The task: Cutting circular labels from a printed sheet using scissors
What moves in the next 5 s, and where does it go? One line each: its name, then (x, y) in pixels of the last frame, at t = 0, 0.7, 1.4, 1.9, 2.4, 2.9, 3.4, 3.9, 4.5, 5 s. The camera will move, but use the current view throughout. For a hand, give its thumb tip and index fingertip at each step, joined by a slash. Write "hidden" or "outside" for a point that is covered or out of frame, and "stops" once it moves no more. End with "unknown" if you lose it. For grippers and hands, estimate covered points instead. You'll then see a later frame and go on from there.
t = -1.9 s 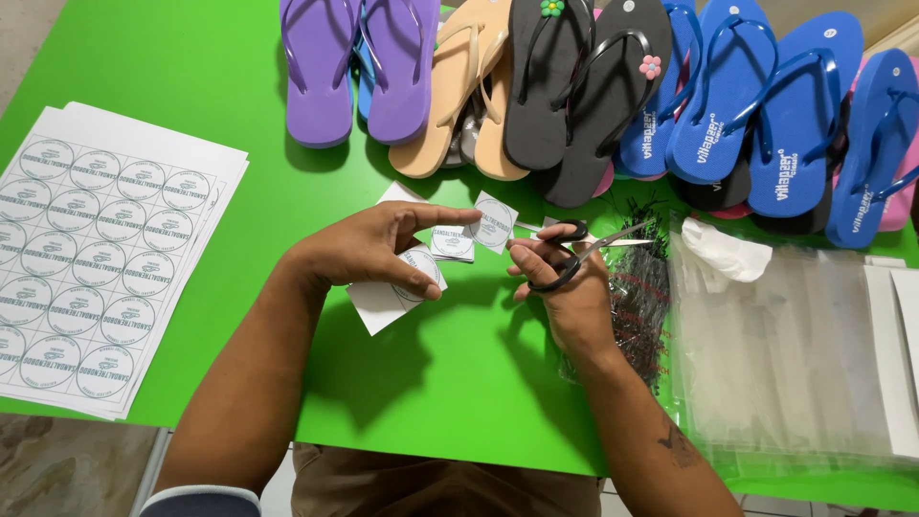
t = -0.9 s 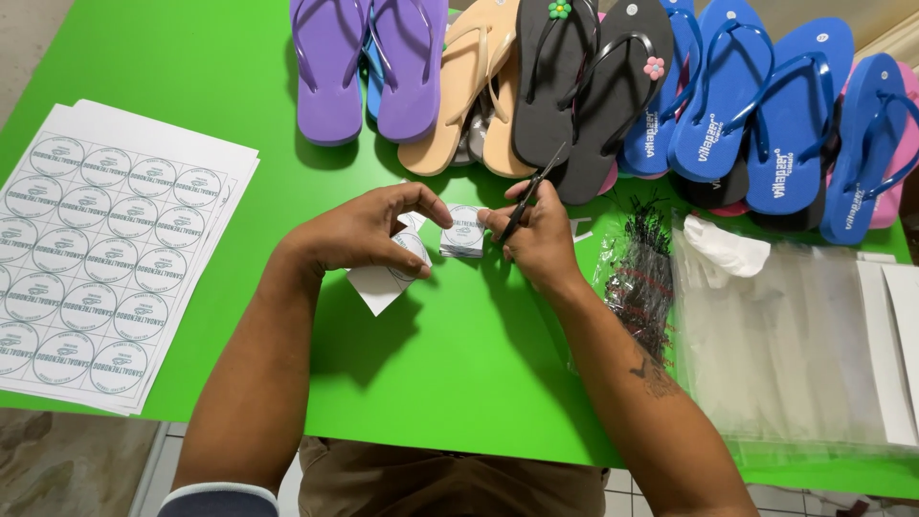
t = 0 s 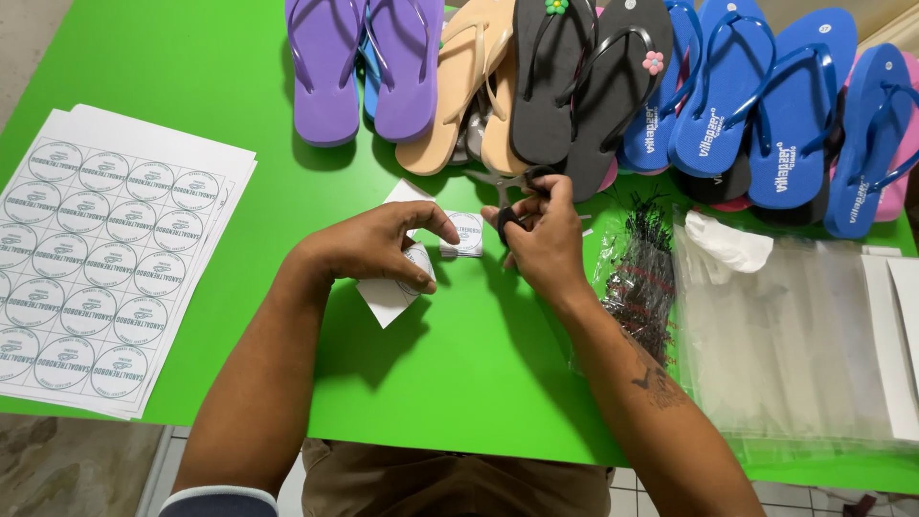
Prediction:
black-handled scissors: (517, 204) (575, 236) (553, 247) (517, 279) (521, 276) stops
single printed paper label: (398, 286) (502, 243) (493, 184) (500, 198) (508, 207) stops
left hand: (425, 286)/(449, 240) (500, 228)/(487, 192) (485, 199)/(471, 208) (493, 207)/(480, 219) (503, 212)/(488, 223) stops
right hand: (486, 210)/(529, 190) (530, 240)/(567, 224) (533, 251)/(517, 266) (506, 285)/(500, 322) (506, 283)/(507, 325) stops

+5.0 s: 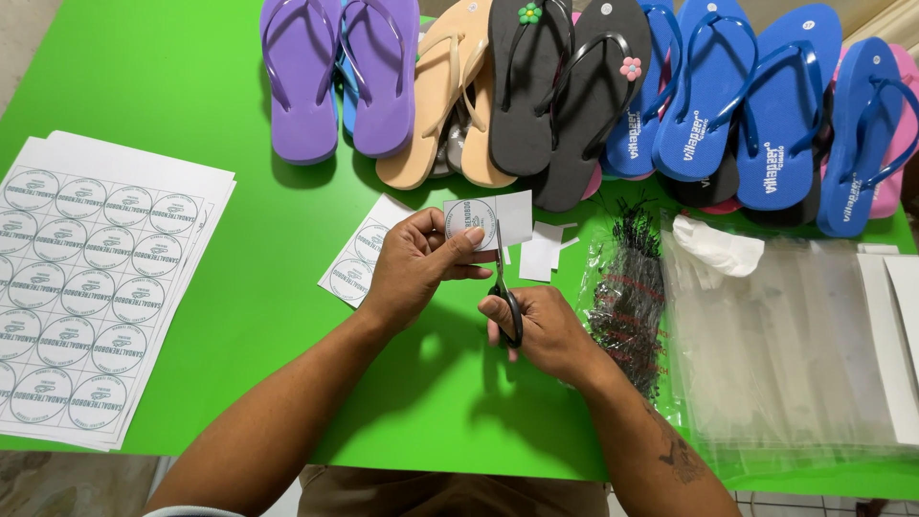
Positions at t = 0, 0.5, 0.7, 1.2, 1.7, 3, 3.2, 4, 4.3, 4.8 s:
single printed paper label: (484, 223) (482, 222) (477, 226) (480, 237) (479, 236) (474, 237) (483, 245) (480, 244) (481, 244) (482, 252)

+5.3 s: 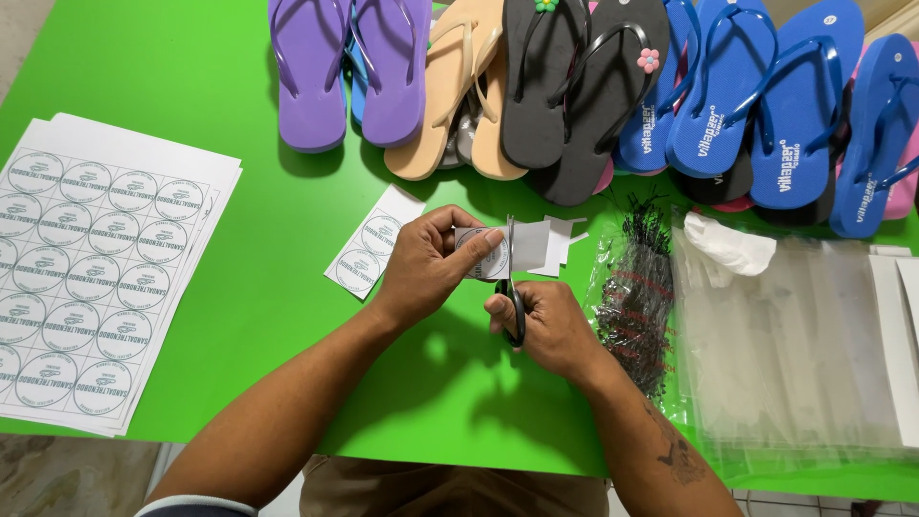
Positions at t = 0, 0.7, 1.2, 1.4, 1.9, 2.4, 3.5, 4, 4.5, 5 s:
black-handled scissors: (511, 284) (510, 282) (510, 281) (515, 278) (588, 254) (574, 253) (569, 253) (551, 260) (526, 262) (534, 260)
single printed paper label: (494, 250) (492, 249) (489, 247) (487, 249) (418, 175) (490, 249) (453, 232) stops
left hand: (496, 234)/(491, 237) (494, 232)/(489, 235) (494, 231)/(489, 233) (500, 232)/(495, 234) (426, 180)/(416, 163) (486, 243)/(480, 204) (442, 224)/(430, 235) (425, 226)/(418, 222) (424, 241)/(422, 233) (385, 215)/(352, 201)
right hand: (486, 294)/(496, 330) (482, 293)/(498, 334) (480, 287)/(500, 334) (484, 276)/(499, 332) (577, 238)/(533, 248) (513, 259)/(546, 236) (513, 254)/(546, 236) (496, 267)/(528, 239) (480, 286)/(504, 244) (488, 275)/(515, 240)

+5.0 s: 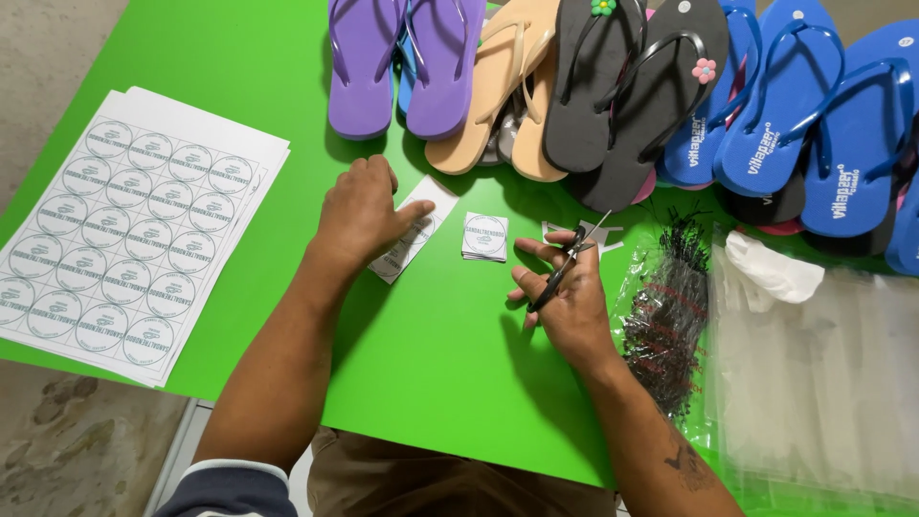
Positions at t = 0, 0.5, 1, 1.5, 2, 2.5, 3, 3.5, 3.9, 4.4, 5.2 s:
black-handled scissors: (566, 263) (565, 262) (567, 263) (594, 259) (634, 258) (536, 284) stops
paper strip of printed labels: (412, 230) (402, 230) (417, 218) (536, 217) (544, 214) (505, 181) (522, 203) stops
left hand: (422, 206)/(391, 190) (417, 241)/(390, 203) (444, 227)/(427, 202) (526, 217)/(514, 215) (539, 234)/(530, 240) (511, 203)/(506, 201) (531, 228)/(530, 224) stops
right hand: (518, 273)/(548, 241) (513, 271)/(546, 243) (518, 269)/(548, 243) (546, 259)/(586, 238) (585, 248)/(616, 235) (524, 288)/(506, 317) (516, 283)/(512, 321) (513, 286)/(514, 328) stops

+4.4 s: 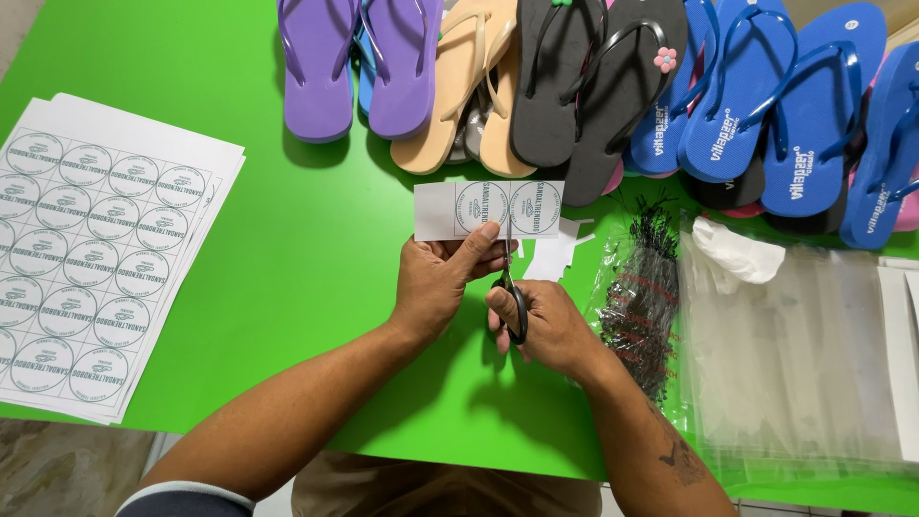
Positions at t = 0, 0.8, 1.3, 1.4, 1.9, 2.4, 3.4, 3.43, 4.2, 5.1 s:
paper strip of printed labels: (488, 210) (485, 209) (484, 208) (483, 208) (479, 213) (486, 222) (484, 221) (485, 221) (483, 225) (489, 232)

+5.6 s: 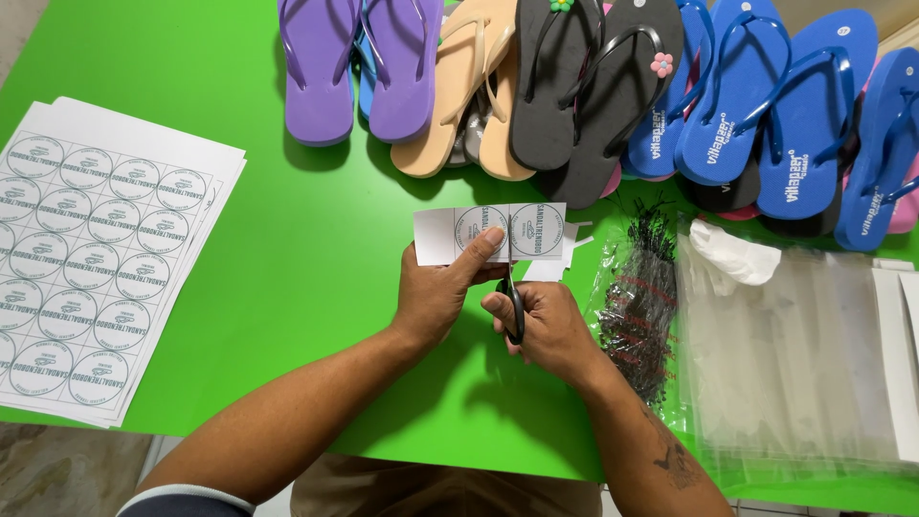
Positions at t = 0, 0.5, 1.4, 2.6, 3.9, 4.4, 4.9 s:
black-handled scissors: (511, 283) (511, 283) (513, 281) (513, 280) (613, 263) (602, 261) (585, 260)
paper strip of printed labels: (490, 234) (490, 239) (493, 242) (485, 242) (375, 198) (386, 194) (386, 194)
square printed paper label: hidden hidden hidden (541, 241) (537, 231) (512, 253) (502, 236)
left hand: (504, 231)/(491, 223) (507, 236)/(491, 224) (508, 240)/(494, 229) (511, 239)/(496, 229) (379, 179)/(426, 204) (507, 228)/(475, 201) (500, 227)/(490, 242)
right hand: (484, 291)/(500, 333) (483, 290)/(497, 332) (487, 288)/(499, 330) (482, 291)/(501, 332) (541, 252)/(579, 231) (534, 261)/(574, 225) (515, 270)/(550, 232)

